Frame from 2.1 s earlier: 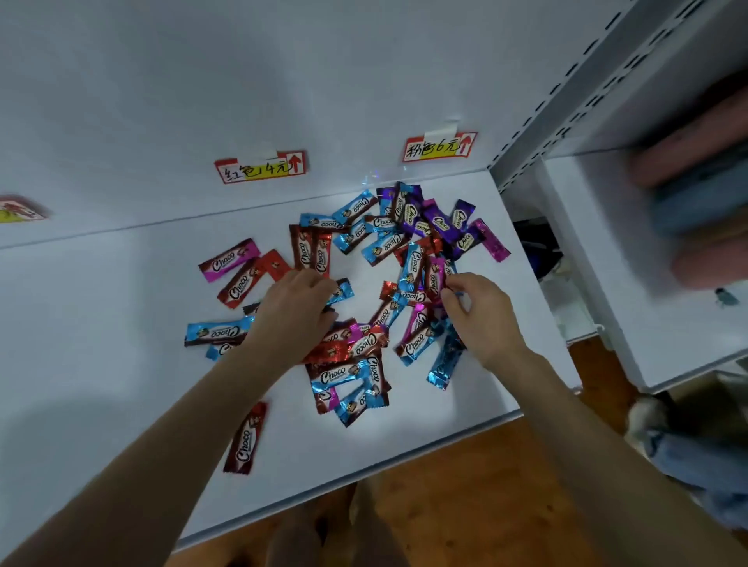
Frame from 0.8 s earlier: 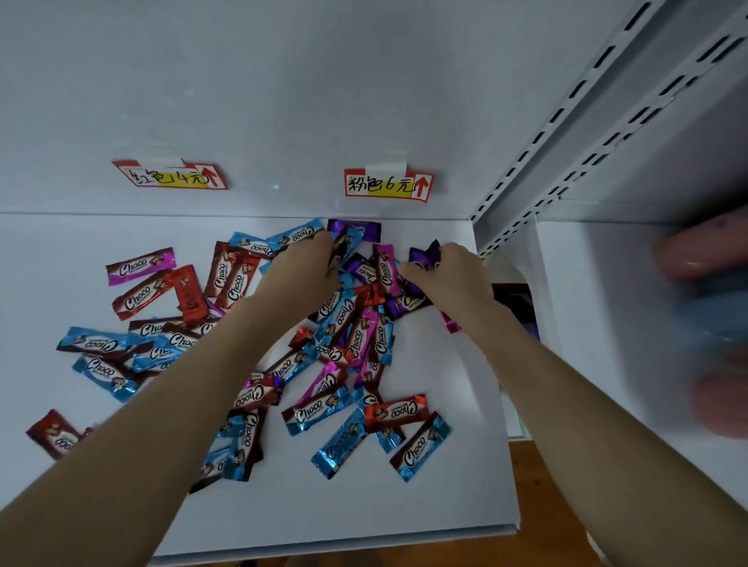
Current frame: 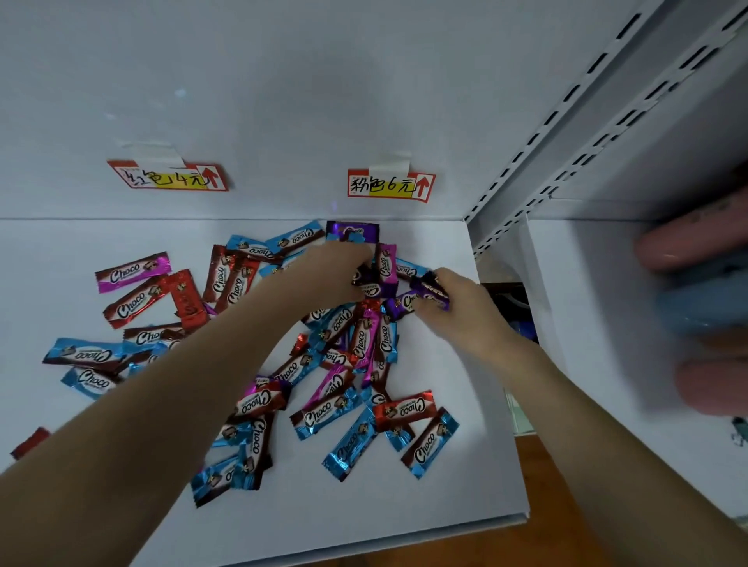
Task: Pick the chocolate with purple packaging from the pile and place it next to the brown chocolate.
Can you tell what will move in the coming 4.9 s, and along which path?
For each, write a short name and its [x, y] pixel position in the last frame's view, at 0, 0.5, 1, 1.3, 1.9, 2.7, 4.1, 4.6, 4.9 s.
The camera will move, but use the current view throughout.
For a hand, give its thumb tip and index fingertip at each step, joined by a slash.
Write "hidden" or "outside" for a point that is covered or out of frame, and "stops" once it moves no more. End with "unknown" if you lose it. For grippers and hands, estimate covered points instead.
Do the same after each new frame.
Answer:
bunch of purple chocolates: [367, 275] [313, 238] [360, 235] [360, 242] [331, 226] [64, 383] [41, 443] [177, 422] [178, 420]
bunch of purple chocolates: [428, 289] [405, 300] [440, 290] [439, 292] [439, 305] [319, 316] [317, 369] [382, 402] [336, 363]
pink chocolate, plain side up: hidden hidden [425, 280] [426, 281] [427, 285] [438, 301] stops
left hand: [365, 287]/[369, 263] [327, 251]/[316, 247] [358, 238]/[348, 221] [360, 244]/[349, 227] [340, 227]/[329, 248] [115, 365]/[104, 361] [88, 417]/[76, 405] [208, 415]/[197, 369] [207, 413]/[203, 383]
right hand: [414, 299]/[418, 293] [385, 313]/[397, 297] [421, 288]/[424, 296] [424, 291]/[423, 303] [412, 303]/[424, 307] [295, 316]/[304, 289] [307, 374]/[313, 349] [368, 401]/[373, 377] [316, 360]/[324, 338]

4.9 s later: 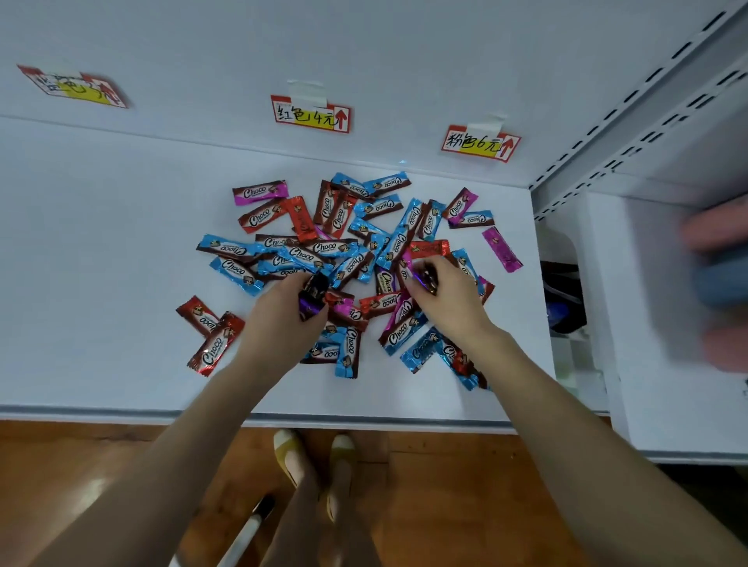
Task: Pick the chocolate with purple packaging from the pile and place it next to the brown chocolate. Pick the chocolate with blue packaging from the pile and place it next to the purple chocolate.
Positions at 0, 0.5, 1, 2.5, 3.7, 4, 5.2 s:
bunch of purple chocolates: [312, 295] [271, 316] [292, 278] outside outside outside hidden
bunch of purple chocolates: [424, 277] [392, 264] [405, 256] outside outside outside hidden
left hand: [325, 299]/[319, 279] [288, 314]/[278, 300] [290, 278]/[287, 249] outside outside outside [255, 268]/[252, 236]
right hand: [408, 274]/[412, 261] [377, 277]/[392, 261] [393, 257]/[395, 251] outside outside outside [283, 287]/[285, 262]

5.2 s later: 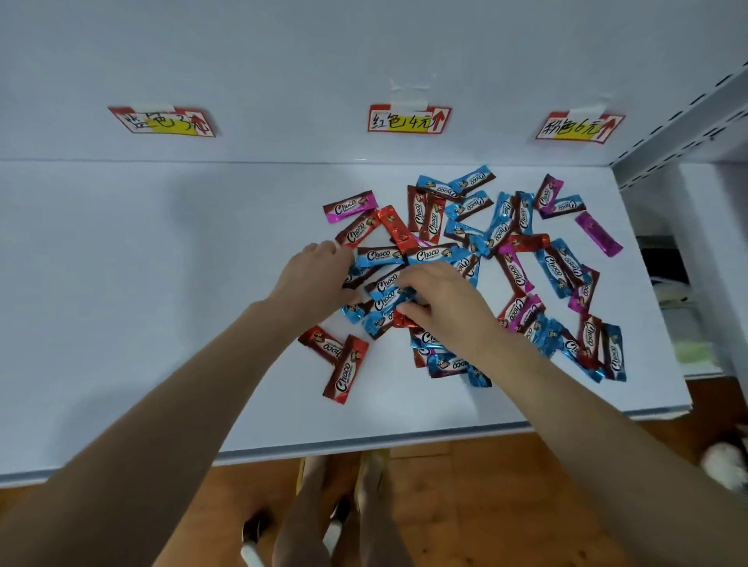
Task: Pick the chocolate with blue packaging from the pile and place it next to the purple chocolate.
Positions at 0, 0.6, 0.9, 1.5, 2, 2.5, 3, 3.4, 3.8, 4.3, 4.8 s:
bunch of blue chocolates: [354, 278] [327, 259] [360, 272] [389, 250] [362, 276] [389, 298] [398, 259] [481, 232] [475, 221] [464, 210] [481, 211]
bunch of blue chocolates: [397, 295] [452, 277] [495, 302] [474, 230] [454, 276] [507, 240] [486, 248] [578, 243] [565, 208] [523, 199] [581, 195]
left hand: [364, 286]/[350, 253] [337, 252]/[330, 241] [371, 281]/[339, 259] [394, 259]/[377, 238] [381, 286]/[354, 284] [408, 309]/[386, 306] [415, 272]/[403, 265] [485, 232]/[473, 215] [472, 240]/[451, 218] [473, 227]/[459, 221] [486, 227]/[464, 221]
right hand: [399, 303]/[393, 276] [447, 272]/[452, 279] [476, 301]/[487, 302] [465, 237]/[481, 237] [458, 287]/[445, 259] [497, 256]/[498, 249] [475, 270]/[485, 258] [558, 253]/[565, 258] [547, 212]/[554, 216] [516, 214]/[532, 204] [566, 208]/[579, 203]

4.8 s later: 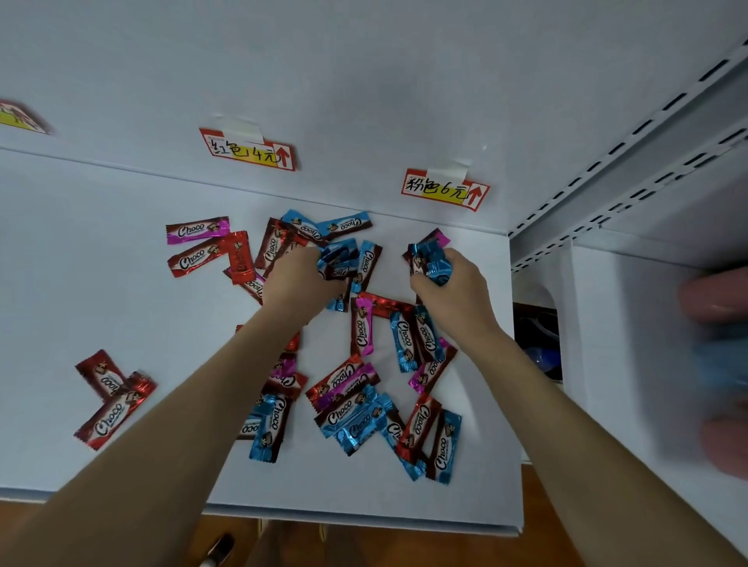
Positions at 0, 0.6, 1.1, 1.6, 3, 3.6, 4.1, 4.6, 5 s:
bunch of blue chocolates: [339, 260] [6, 275] outside outside outside outside hidden hidden hidden
bunch of blue chocolates: [431, 262] [227, 244] outside outside [24, 226] stops
bunch of blue chocolates: hidden hidden hidden hidden hidden [358, 407] [358, 407] [379, 408] [380, 421]
left hand: [342, 278]/[324, 266] [49, 279]/[19, 291] outside outside [29, 341]/[25, 315] [258, 475]/[256, 456] [338, 456]/[333, 422] [378, 434]/[359, 385] [355, 425]/[354, 406]
right hand: [413, 273]/[419, 271] [196, 261]/[217, 241] outside outside [106, 242]/[126, 228] [397, 386]/[401, 364] [440, 439]/[448, 427] [438, 445]/[459, 427] [443, 439]/[463, 465]

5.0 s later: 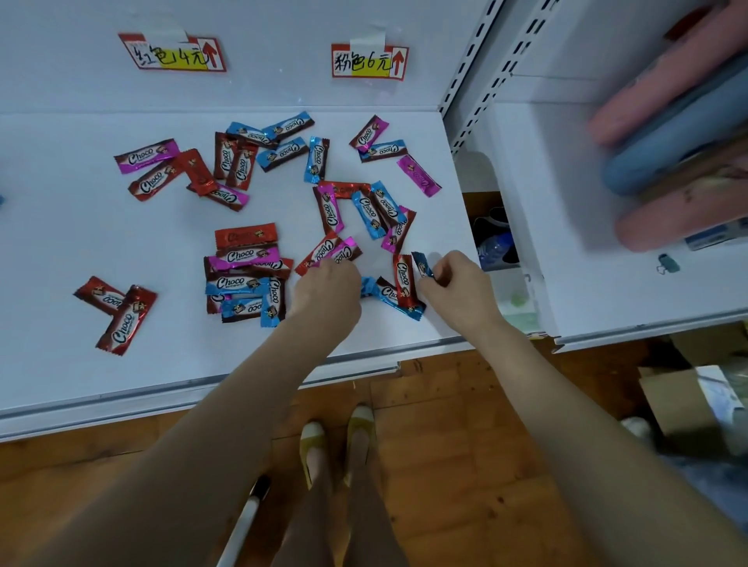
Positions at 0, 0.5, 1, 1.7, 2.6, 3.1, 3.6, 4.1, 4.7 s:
bunch of blue chocolates: [366, 286] [336, 255] [369, 210] [296, 142] [263, 135] [270, 125] [285, 131] [292, 259] [272, 337]
bunch of blue chocolates: [422, 265] [410, 193] [424, 149] [377, 148] [321, 153] [351, 121] [361, 146] [409, 271] [384, 274]
left hand: [344, 287]/[340, 276] [333, 268]/[327, 249] [381, 205]/[351, 208] [289, 137]/[280, 137] [270, 135]/[251, 128] [265, 129]/[251, 113] [292, 129]/[272, 113] [307, 262]/[292, 265] [286, 343]/[266, 331]
right hand: [418, 272]/[436, 279] [397, 197]/[409, 193] [409, 165]/[421, 165] [371, 154]/[382, 146] [306, 160]/[331, 156] [339, 140]/[337, 133] [350, 159]/[355, 161] [386, 285]/[397, 279] [374, 288]/[387, 279]

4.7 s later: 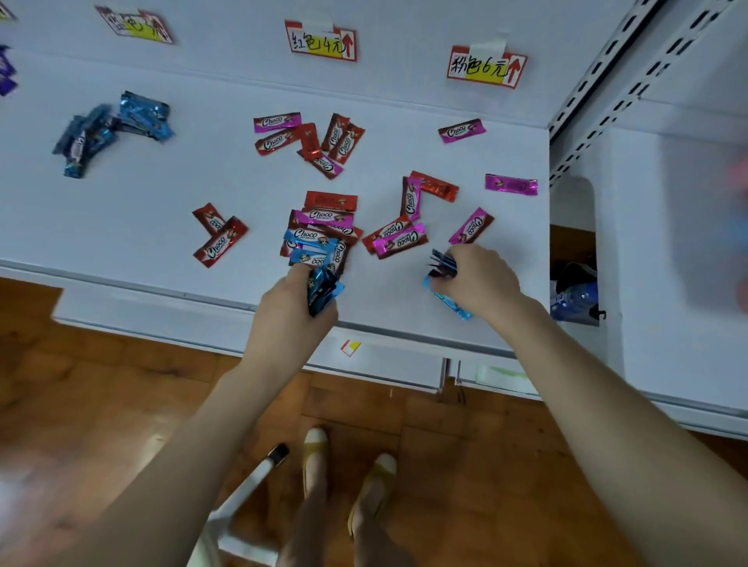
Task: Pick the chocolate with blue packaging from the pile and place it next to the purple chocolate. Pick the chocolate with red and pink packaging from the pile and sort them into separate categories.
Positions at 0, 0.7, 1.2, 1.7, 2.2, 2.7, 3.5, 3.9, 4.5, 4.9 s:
bunch of blue chocolates: [324, 289] [339, 259] [235, 279] [286, 277] [322, 272] [102, 163] [109, 167] [94, 163] [76, 175] [76, 175]
bunch of blue chocolates: [443, 265] [449, 243] [312, 228] [359, 211] [368, 181] [194, 101] [108, 104] [114, 117] stops
left hand: [333, 294]/[320, 278] [332, 270]/[325, 255] [226, 287]/[218, 273] [276, 275]/[278, 251] [315, 265]/[317, 245] [90, 172]/[58, 161] [98, 168]/[72, 134] [83, 161]/[78, 146] [228, 235]/[226, 194] [227, 240]/[213, 238]
right hand: [429, 276]/[445, 270] [429, 234]/[433, 238] [292, 237]/[314, 224] [350, 210]/[350, 229] [353, 191]/[362, 196] [181, 114]/[193, 103] [84, 119]/[110, 94] [138, 99]/[152, 91] [299, 166]/[304, 167] [322, 192]/[329, 189]

